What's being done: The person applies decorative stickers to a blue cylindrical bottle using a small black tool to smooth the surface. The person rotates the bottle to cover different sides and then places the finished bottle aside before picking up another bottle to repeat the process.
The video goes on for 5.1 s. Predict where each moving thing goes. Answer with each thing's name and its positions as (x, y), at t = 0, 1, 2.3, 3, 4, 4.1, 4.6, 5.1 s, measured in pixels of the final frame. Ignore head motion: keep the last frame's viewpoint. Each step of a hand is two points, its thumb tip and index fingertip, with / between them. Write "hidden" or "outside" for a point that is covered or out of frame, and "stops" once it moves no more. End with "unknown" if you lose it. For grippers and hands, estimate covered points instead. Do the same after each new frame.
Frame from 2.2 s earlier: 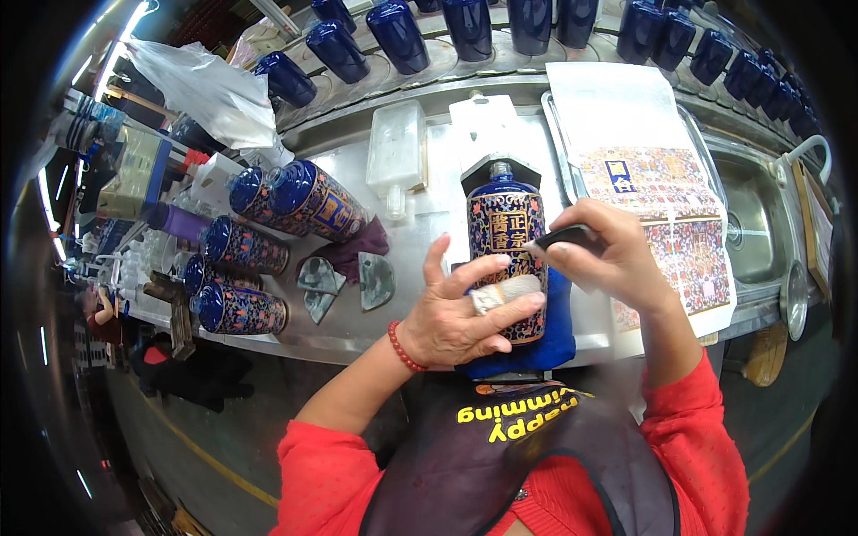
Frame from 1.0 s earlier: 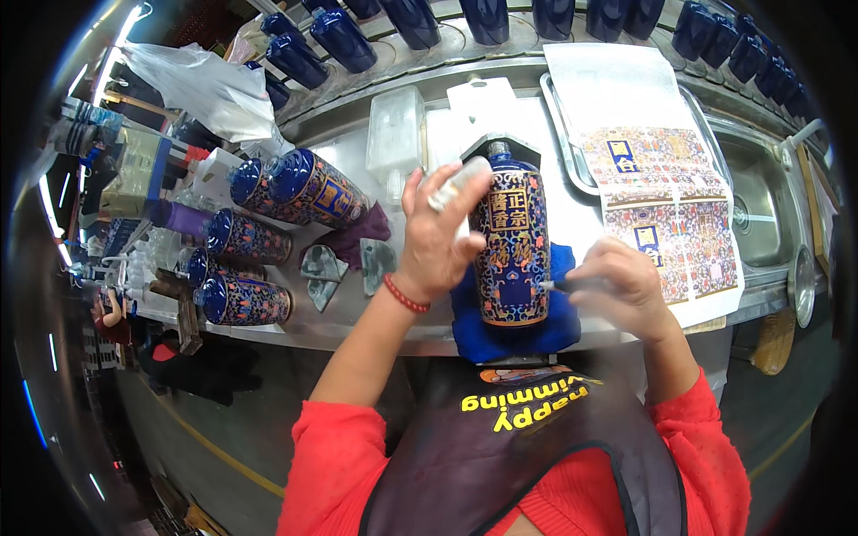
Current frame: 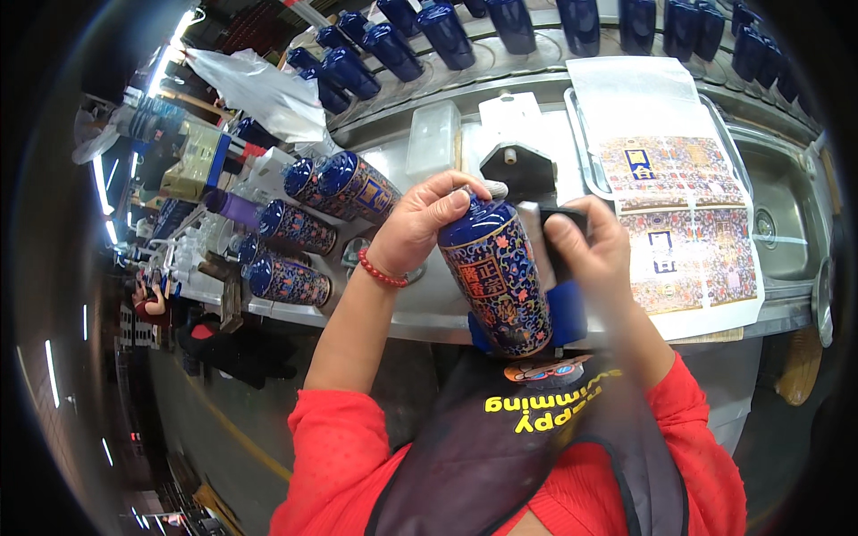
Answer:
blue bottle with ornate floral decals: (496, 276) (485, 261) (485, 252) (480, 259) (364, 396) (359, 399) (329, 430) (348, 421)
small black scraper: (552, 234) (545, 266) (575, 269) (566, 341) (480, 407) (473, 409) (402, 413) (414, 424)
left hand: (463, 194)/(484, 192) (437, 188)/(447, 185) (426, 185)/(429, 203) (401, 211)/(411, 214) (287, 406)/(295, 397) (286, 407)/(294, 399) (284, 445)/(290, 432) (298, 429)/(306, 414)
right hand: (543, 223)/(544, 221) (528, 298)/(521, 286) (561, 284)/(567, 276) (564, 334)/(560, 334) (480, 404)/(479, 400) (472, 403)/(474, 399) (389, 399)/(402, 399) (408, 414)/(416, 417)

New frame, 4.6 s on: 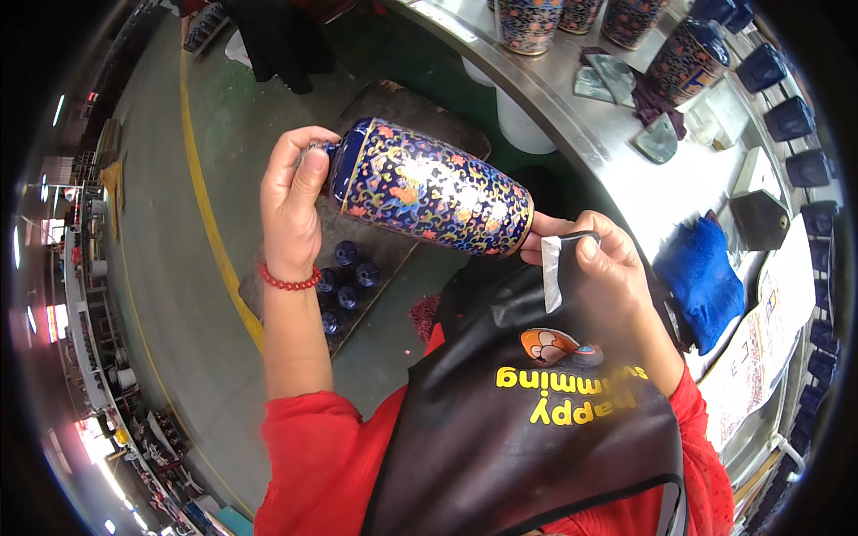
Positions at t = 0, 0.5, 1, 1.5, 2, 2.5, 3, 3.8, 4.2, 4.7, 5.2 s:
blue bottle with ornate floral decals: (429, 188) (464, 199) (624, 193) (751, 274) (753, 265) (745, 257) stops
small black scraper: (566, 265) (577, 293) (657, 337) (706, 393) (714, 378) (749, 363) (699, 338) (739, 303) (701, 335) (701, 332) (704, 329)
left hand: (314, 149)/(332, 139) (343, 144)/(379, 135) (523, 61)/(561, 76) (784, 185)/(773, 219) (786, 183)/(769, 229) (697, 314)/(723, 230) (702, 300)/(719, 230) (702, 296)/(716, 229) (700, 297)/(717, 230) (699, 292)/(714, 230) (698, 297)/(723, 227)
right hand: (584, 240)/(572, 247) (587, 278)/(583, 287) (671, 339)/(661, 326) (729, 384)/(716, 378) (738, 370)/(718, 343) (747, 358)/(752, 354) (701, 353)/(715, 341) (725, 324)/(737, 317) (700, 354)/(712, 346) (697, 348)/(707, 340) (696, 351)/(710, 338)

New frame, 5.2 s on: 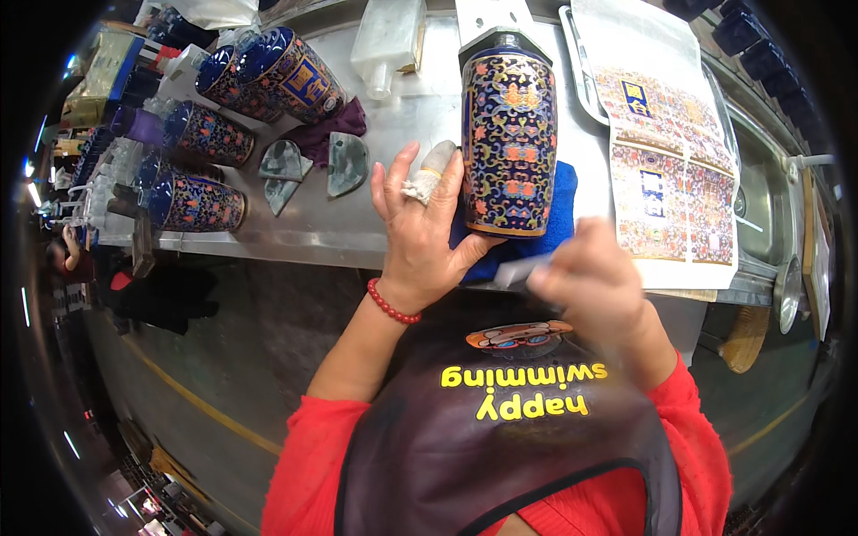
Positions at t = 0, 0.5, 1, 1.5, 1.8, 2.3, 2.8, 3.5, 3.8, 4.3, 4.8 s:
blue bottle with ornate floral decals: (509, 142) (509, 141) (510, 140) (508, 141) (509, 138) (507, 150) (508, 188) (244, 403) (279, 360) (349, 351) (363, 352)
small black scraper: (523, 272) (530, 258) (543, 248) (555, 252) (568, 245) (584, 268) (621, 254) (500, 262) hidden hidden hidden
left hand: (501, 239)/(453, 155) (508, 237)/(457, 151) (513, 236)/(457, 146) (516, 241)/(463, 145) (505, 244)/(477, 131) (500, 47)/(511, 71) (547, 70)/(513, 72) (204, 389)/(197, 382) (274, 357)/(264, 360) (345, 351)/(340, 358) (359, 353)/(353, 360)
right hand: (543, 292)/(533, 278) (544, 281)/(533, 269) (550, 274)/(536, 260) (549, 267)/(548, 247) (557, 256)/(564, 230) (591, 259)/(587, 243) (624, 258)/(612, 241) (498, 243)/(479, 202) (417, 208)/(374, 214) (424, 193)/(389, 186) (417, 217)/(398, 200)

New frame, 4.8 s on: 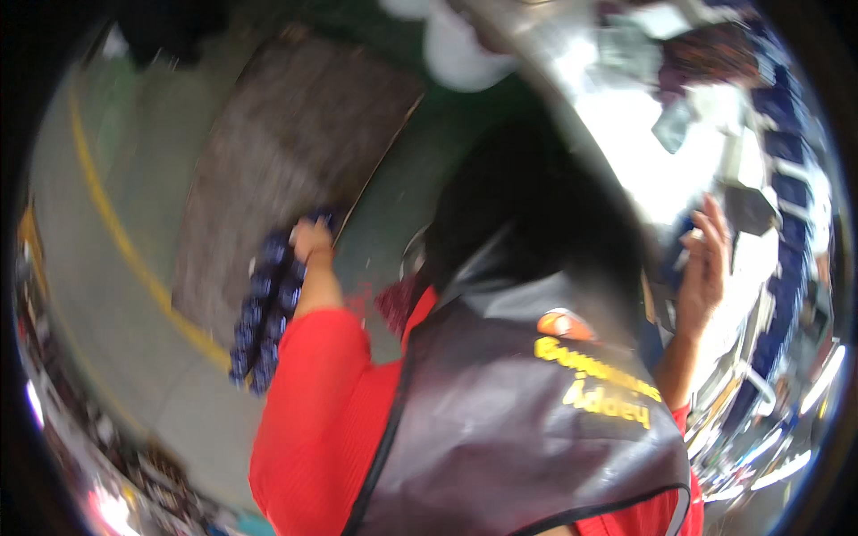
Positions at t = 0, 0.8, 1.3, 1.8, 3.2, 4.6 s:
blue bottle with ornate floral decals: (322, 222) (324, 234) (326, 245) (326, 245) hidden hidden
glossy blue bottle: hidden (770, 139) (765, 128) (791, 262) (711, 252) (753, 266)
left hand: (322, 223)/(307, 225) (489, 173)/(482, 145) (639, 174)/(659, 153) (793, 288)/(805, 209) (754, 243)/(732, 218) (737, 311)/(748, 221)
right hand: (695, 238)/(696, 214) (787, 88)/(796, 103) (800, 133)/(803, 138) (829, 278)/(825, 249) (742, 254)/(731, 227) (711, 314)/(754, 284)

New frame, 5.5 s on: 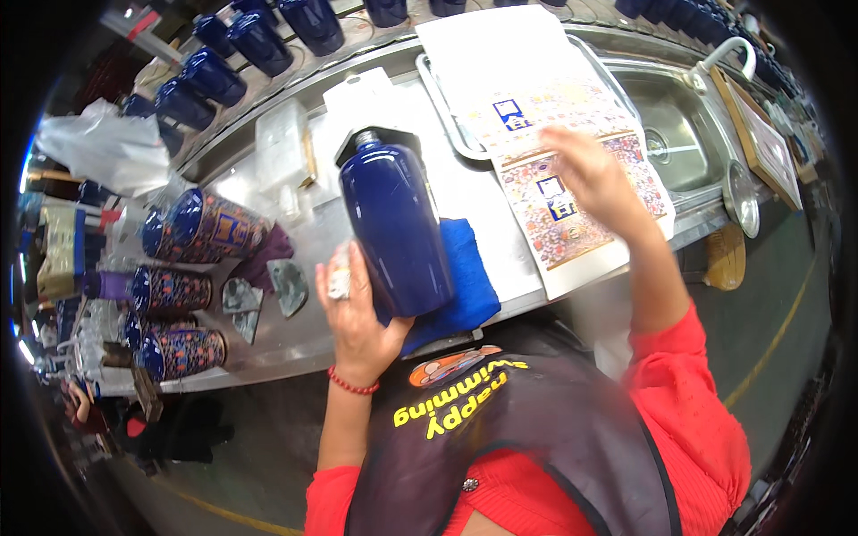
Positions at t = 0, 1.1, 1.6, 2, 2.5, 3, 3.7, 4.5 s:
glossy blue bottle: (394, 228) (398, 236) (409, 234) (411, 232) (396, 219) (404, 219) (400, 228) (400, 228)
floral decal with blue label: (512, 114) (502, 99) (506, 96) (493, 79) (501, 86) (485, 102) (428, 188) (401, 242)
left hand: (417, 303)/(351, 243) (433, 314)/(359, 250) (435, 311)/(362, 245) (434, 308)/(363, 239) (413, 308)/(357, 231) (434, 305)/(371, 238) (405, 260)/(362, 144) (356, 201)/(346, 206)
right hand: (559, 167)/(542, 139) (499, 81)/(493, 71) (503, 77)/(513, 73) (509, 51)/(518, 44) (510, 43)/(525, 38) (505, 55)/(532, 45) (487, 146)/(507, 127) (414, 176)/(433, 161)

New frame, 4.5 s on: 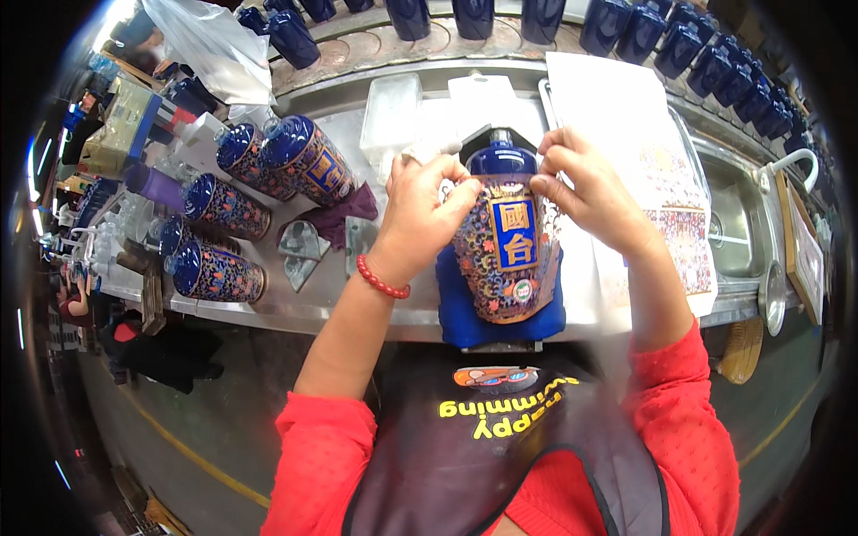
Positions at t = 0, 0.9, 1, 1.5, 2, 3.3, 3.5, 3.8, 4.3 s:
small black scraper: hidden hidden hidden hidden (539, 170) (541, 174) (569, 182) (603, 208) hidden
floral decal with blue label: (512, 239) (513, 226) (517, 228) (521, 227) (517, 223) (524, 226) (524, 225) (514, 220) (508, 220)
left hand: (471, 188)/(458, 190) (457, 173)/(466, 177) (460, 181)/(466, 178) (475, 184)/(472, 178) (467, 190)/(468, 176) (479, 172)/(473, 178) (469, 164)/(467, 176) (466, 186)/(457, 166) (506, 278)/(484, 190)
right hand: (534, 186)/(553, 179) (543, 221)/(534, 175) (542, 229)/(538, 181) (552, 221)/(552, 171) (533, 153)/(532, 137) (531, 154)/(530, 143) (554, 162)/(550, 146) (608, 203)/(596, 178) (526, 268)/(540, 201)

